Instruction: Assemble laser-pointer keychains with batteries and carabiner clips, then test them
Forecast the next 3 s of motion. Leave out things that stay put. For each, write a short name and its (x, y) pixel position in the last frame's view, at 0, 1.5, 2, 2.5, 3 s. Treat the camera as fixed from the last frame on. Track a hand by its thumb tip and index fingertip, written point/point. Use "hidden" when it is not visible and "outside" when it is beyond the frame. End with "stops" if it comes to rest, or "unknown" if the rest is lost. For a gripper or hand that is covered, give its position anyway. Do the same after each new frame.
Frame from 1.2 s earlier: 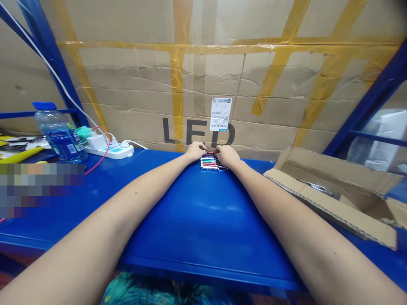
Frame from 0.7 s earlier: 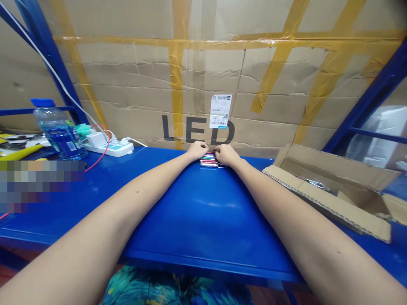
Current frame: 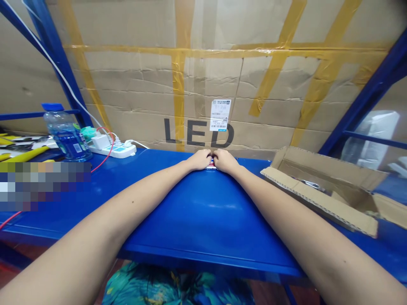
bunch of colorful laser-pointer keychains: (211, 164) (208, 175) stops
left hand: (210, 156)/(212, 159) (188, 165)/(190, 163) (189, 165)/(190, 164) (194, 164)/(196, 159) (210, 181)/(210, 178)
right hand: (216, 157)/(212, 158) (232, 170)/(223, 167) (231, 171)/(222, 167) (232, 167)/(227, 163) (217, 183)/(215, 185)

